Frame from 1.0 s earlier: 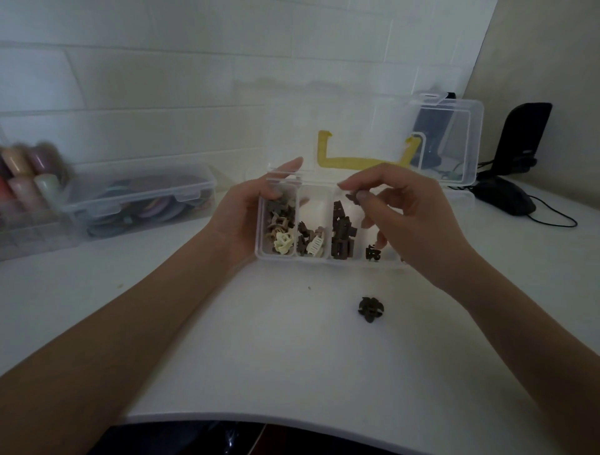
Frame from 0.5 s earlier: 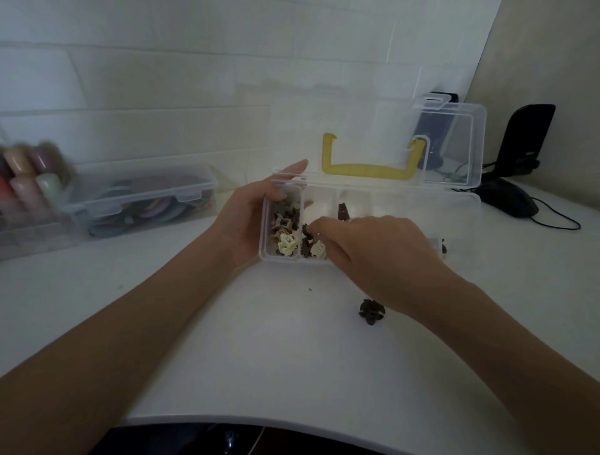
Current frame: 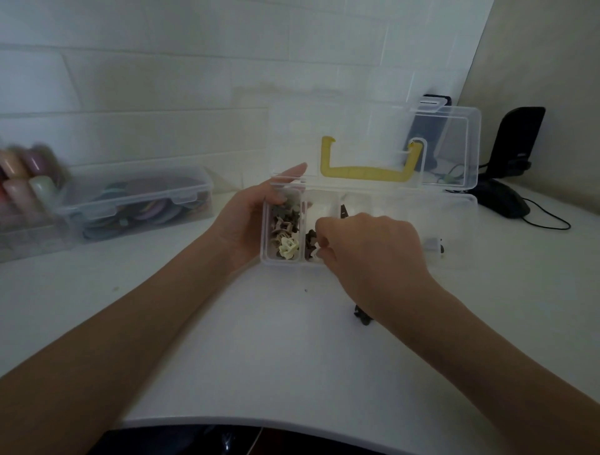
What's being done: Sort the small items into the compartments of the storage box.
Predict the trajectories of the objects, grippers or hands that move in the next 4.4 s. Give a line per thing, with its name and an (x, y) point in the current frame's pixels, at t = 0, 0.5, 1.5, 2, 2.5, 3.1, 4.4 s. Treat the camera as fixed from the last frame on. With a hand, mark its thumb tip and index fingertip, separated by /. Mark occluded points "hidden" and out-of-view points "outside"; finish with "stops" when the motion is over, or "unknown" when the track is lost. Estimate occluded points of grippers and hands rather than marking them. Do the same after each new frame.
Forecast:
clear storage box with yellow handle: (369, 211) (373, 211) (353, 214) (333, 207) (334, 207) (340, 209) (329, 205)
small brown hair clip: (311, 237) (313, 238) (299, 235) (283, 229) (285, 229) (290, 231) (280, 228)
cream hair clip: (316, 251) (316, 255) (378, 255) (409, 254) (409, 253) hidden hidden
brown claw hair clip: hidden hidden hidden hidden hidden (361, 205) (370, 235)
left hand: (286, 204)/(313, 171) (286, 205)/(316, 172) (280, 192)/(302, 171) (260, 190)/(286, 168) (261, 192)/(286, 169) (267, 191)/(292, 171) (255, 191)/(284, 168)
right hand: (329, 239)/(322, 232) (321, 240)/(320, 242) (332, 211)/(344, 217) (397, 220)/(399, 218) (387, 183)/(360, 198) (352, 224)/(368, 194) (349, 318)/(364, 297)

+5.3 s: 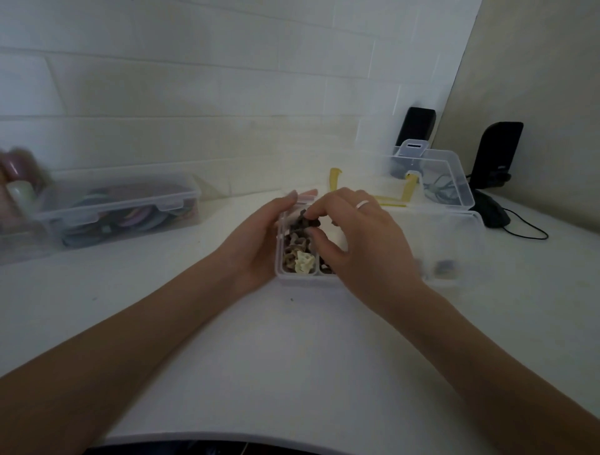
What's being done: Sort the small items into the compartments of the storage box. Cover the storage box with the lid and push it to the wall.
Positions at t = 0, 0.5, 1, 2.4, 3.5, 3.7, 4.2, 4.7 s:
clear storage box with yellow handle: (377, 235) (375, 239) (368, 252) (346, 244) (335, 244) (335, 250) (331, 247) (309, 209)
dark flower-shaped hair clip: (310, 221) (304, 230) (300, 233) (271, 224) hidden hidden hidden hidden
left hand: (300, 198)/(323, 203) (310, 217)/(323, 215) (295, 218)/(315, 228) (264, 200)/(263, 197) (292, 248)/(269, 203) (294, 254)/(267, 207) (294, 247)/(265, 205) (272, 228)/(284, 188)
right hand: (313, 227)/(312, 218) (303, 233)/(310, 226) (311, 228)/(292, 220) (464, 192)/(440, 194) (386, 234)/(402, 219) (380, 256)/(410, 223) (384, 248)/(409, 220) (345, 196)/(363, 175)

